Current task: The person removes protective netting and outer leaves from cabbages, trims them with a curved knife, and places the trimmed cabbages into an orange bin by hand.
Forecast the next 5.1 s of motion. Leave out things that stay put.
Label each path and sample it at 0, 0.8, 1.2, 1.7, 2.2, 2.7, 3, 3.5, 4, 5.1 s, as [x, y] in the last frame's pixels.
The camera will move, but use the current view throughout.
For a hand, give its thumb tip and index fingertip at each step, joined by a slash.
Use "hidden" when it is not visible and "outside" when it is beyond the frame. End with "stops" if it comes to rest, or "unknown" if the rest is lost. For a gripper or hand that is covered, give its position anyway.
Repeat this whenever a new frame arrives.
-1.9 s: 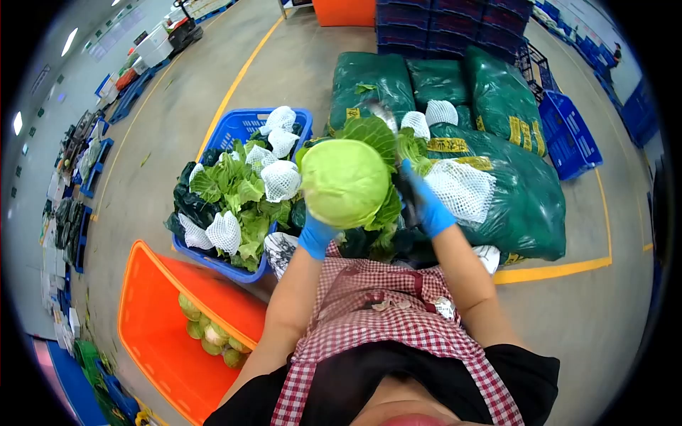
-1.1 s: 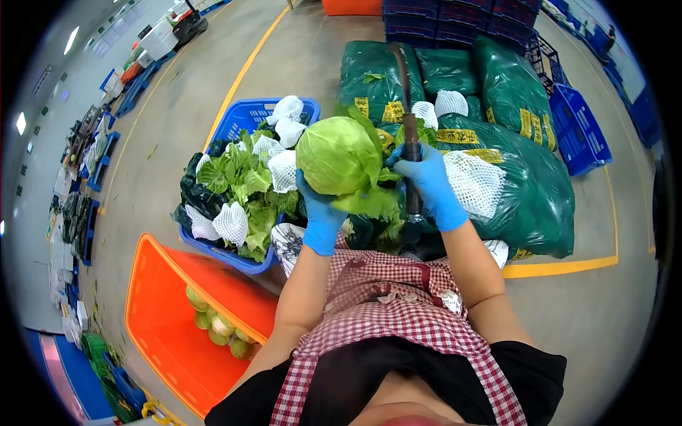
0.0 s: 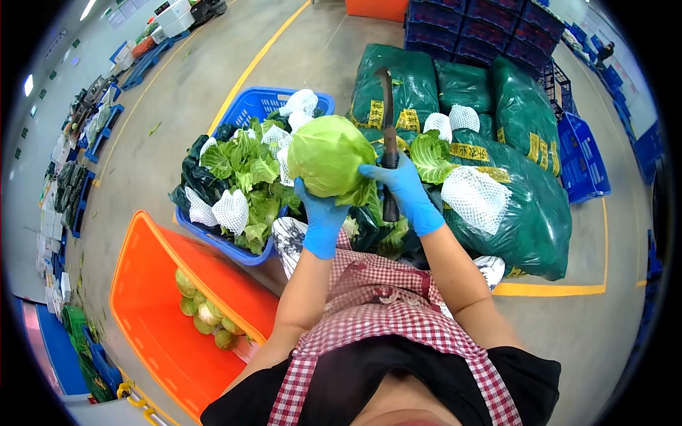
curved knife: [389, 138] [322, 140] [271, 151] [165, 210] [192, 160] [181, 231] [197, 186] [228, 176] [360, 189] [411, 158]
green cabbage: [331, 157] [295, 177] [252, 209] [214, 237] [206, 250] [205, 253] [198, 270] [173, 310] [185, 306] [185, 306]
dark green plastic sack: [378, 197] [378, 197] [378, 197] [378, 197] [378, 197] [378, 197] [378, 197] [378, 197] [378, 197] [376, 183]
left hand: [294, 176]/[324, 153] [251, 204]/[279, 175] [207, 247]/[226, 213] [174, 278]/[182, 247] [175, 277]/[180, 251] [181, 283]/[180, 260] [172, 285]/[172, 261] [160, 328]/[164, 311] [244, 225]/[253, 215] [389, 181]/[390, 165]
right hand: [362, 167]/[376, 155] [328, 187]/[339, 173] [279, 190]/[287, 182] [187, 234]/[194, 218] [191, 182]/[206, 174] [194, 263]/[192, 249] [202, 211]/[203, 202] [232, 199]/[240, 191] [364, 210]/[369, 207] [411, 174]/[416, 178]

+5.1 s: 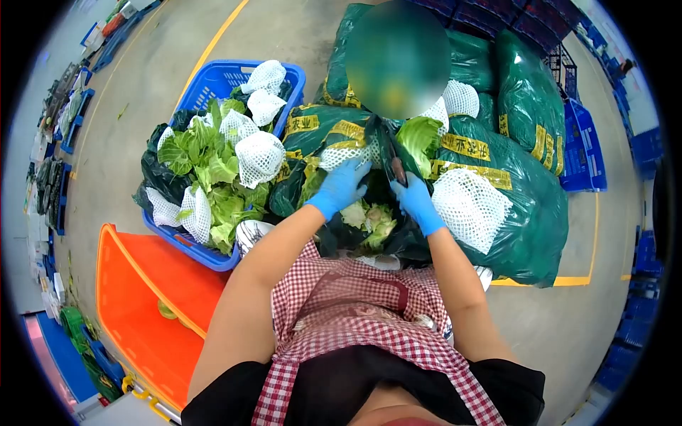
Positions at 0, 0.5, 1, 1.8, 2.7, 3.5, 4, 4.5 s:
curved knife: [394, 160] [398, 151] [395, 185] [379, 139] [190, 96] [354, 197] [331, 206] [333, 196]
green cabbage: [343, 162] [338, 162] [315, 176] [331, 166] [302, 187] [302, 195] [311, 189] [311, 190]
white foam net: [343, 158] [341, 163] [320, 171] [334, 158] [224, 91] [241, 123] stops
left hand: [366, 188]/[367, 166] [335, 183]/[342, 155] [326, 172]/[319, 167] [344, 166]/[353, 171] [332, 185]/[297, 174] [274, 192]/[295, 185] [327, 211]/[297, 170] [326, 208]/[296, 174]
right hand: [393, 182]/[400, 184] [395, 159]/[393, 164] [391, 206]/[392, 208] [359, 161]/[364, 154] [203, 132]/[213, 116] [353, 221]/[361, 210] [340, 228]/[349, 224] [340, 216]/[350, 214]

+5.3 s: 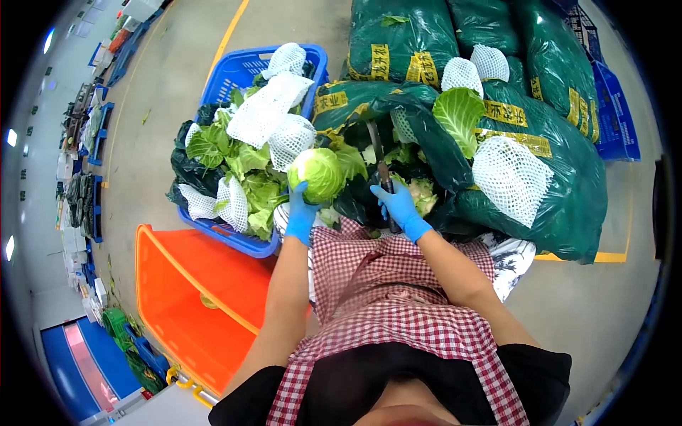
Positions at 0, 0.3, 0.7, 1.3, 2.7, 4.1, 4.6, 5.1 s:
curved knife: [382, 170] [374, 175] [412, 191] [242, 198] [172, 156] [188, 194] [185, 207] [172, 181]
green cabbage: [317, 176] [329, 183] [307, 190] [271, 227] [204, 247] [202, 245] [216, 243] [214, 237]
left hand: [306, 185]/[307, 172] [286, 211]/[316, 182] [291, 210]/[311, 187] [250, 271]/[253, 226] [182, 282]/[180, 252] [182, 277]/[180, 251] [184, 264]/[184, 247] [183, 272]/[189, 244]
right hand: [373, 187]/[378, 190] [369, 175]/[363, 185] [398, 219]/[399, 219] [264, 266]/[276, 221] [178, 171]/[184, 169] [191, 208]/[203, 204] [194, 232]/[202, 222] [187, 210]/[188, 197]

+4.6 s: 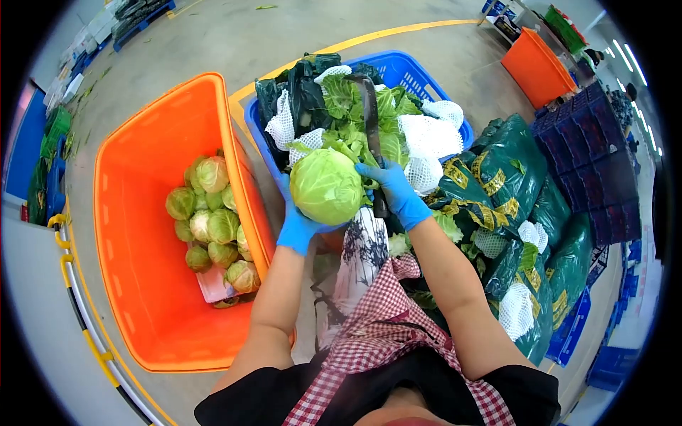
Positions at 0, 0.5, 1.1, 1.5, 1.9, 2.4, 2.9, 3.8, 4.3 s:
curved knife: [373, 136] [399, 110] [344, 138] [354, 127] [373, 133] [439, 190] [474, 279] [518, 275] [503, 272]
green cabbage: [325, 186] [322, 177] [299, 165] [309, 168] [296, 166] [199, 185] [197, 214] stops
green cabbage: hidden hidden hidden hidden hidden hidden hidden [497, 244] [483, 227]
white foam net: [489, 242] [489, 242] [489, 242] [489, 242] [489, 242] [489, 242] [489, 242] [503, 246] [488, 229]
dark green plastic sack: [464, 234] [464, 234] [464, 234] [464, 234] [464, 234] [464, 234] [464, 234] [460, 242] [453, 245]
left hand: [295, 172]/[328, 163] [277, 178]/[311, 160] [259, 181]/[291, 156] [263, 180]/[295, 156] [267, 177]/[294, 154] [170, 227]/[186, 188] [308, 148]/[320, 140] [508, 252]/[517, 236] [509, 209]/[506, 207]
right hand: [360, 165]/[359, 162] [379, 143]/[382, 133] [330, 151]/[342, 157] [341, 152]/[348, 158] [363, 164]/[368, 162] [429, 209]/[428, 208] [468, 300]/[469, 301] [511, 279]/[507, 283] [494, 282]/[491, 285]

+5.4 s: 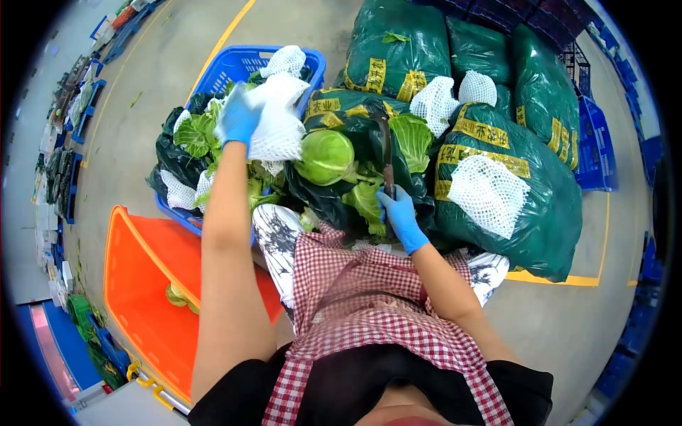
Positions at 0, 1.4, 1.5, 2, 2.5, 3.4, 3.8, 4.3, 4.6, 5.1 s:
curved knife: [388, 168] [362, 192] [358, 179] [363, 194] [372, 169] [332, 148] [181, 148] [120, 164] [160, 119] [153, 133]
green cabbage: [325, 157] [340, 162] [338, 164] [332, 174] [318, 174] [256, 185] [205, 221] [165, 231] [163, 230] [157, 229]
white foam net: [274, 132] [227, 211] stops
left hand: [259, 98]/[243, 87] [347, 177]/[328, 134] [343, 177]/[323, 136] [332, 188]/[308, 149] [323, 174]/[294, 159] [230, 197]/[251, 173] [184, 231]/[211, 202] [172, 239]/[157, 221] [188, 231]/[166, 220] [183, 228]/[158, 220]
right hand: [378, 194]/[381, 194] [362, 209]/[369, 209] [358, 204]/[365, 203] [365, 209]/[372, 208] [365, 174]/[368, 184] [316, 181]/[329, 175] [197, 197]/[213, 176] [141, 193]/[143, 176] [168, 146]/[172, 135] [156, 161]/[171, 150]

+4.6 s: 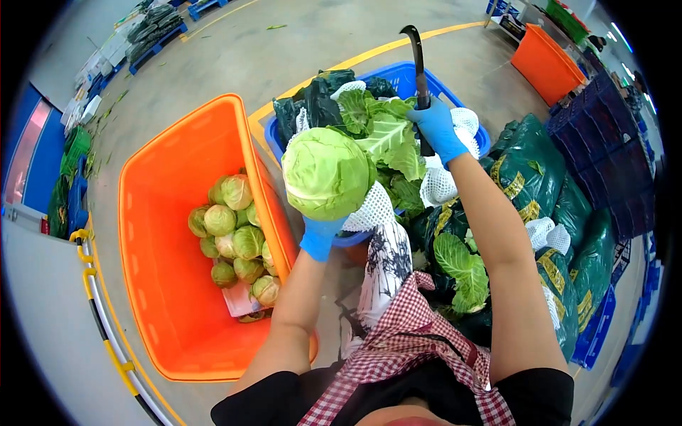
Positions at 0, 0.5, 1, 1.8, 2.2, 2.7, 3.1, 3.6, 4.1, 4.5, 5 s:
curved knife: [422, 87] [415, 93] [380, 115] [401, 128] [414, 144] [416, 108] [421, 80] [352, 97] [340, 121] [401, 93] [410, 137]
green cabbage: [327, 174] [327, 167] [321, 163] [322, 169] [357, 165] [329, 176] [319, 197] [346, 196] [354, 193] [347, 192] [310, 175]
left hand: [354, 196]/[336, 166] [354, 191]/[334, 160] [286, 180]/[314, 154] [354, 193]/[334, 163] [313, 163]/[332, 152] [325, 185]/[326, 159] [298, 180]/[315, 162] [296, 188]/[340, 161] [311, 189]/[346, 166] [309, 179]/[334, 165] [280, 184]/[300, 158]
right hand: [408, 114]/[415, 108] [396, 114]/[411, 121] [358, 159]/[374, 156] [388, 141]/[388, 148] [396, 165]/[398, 164] [399, 136]/[401, 127] [409, 95]/[408, 91] [352, 143]/[367, 136] [348, 161]/[367, 144] [406, 121]/[408, 118] [407, 165]/[413, 167]

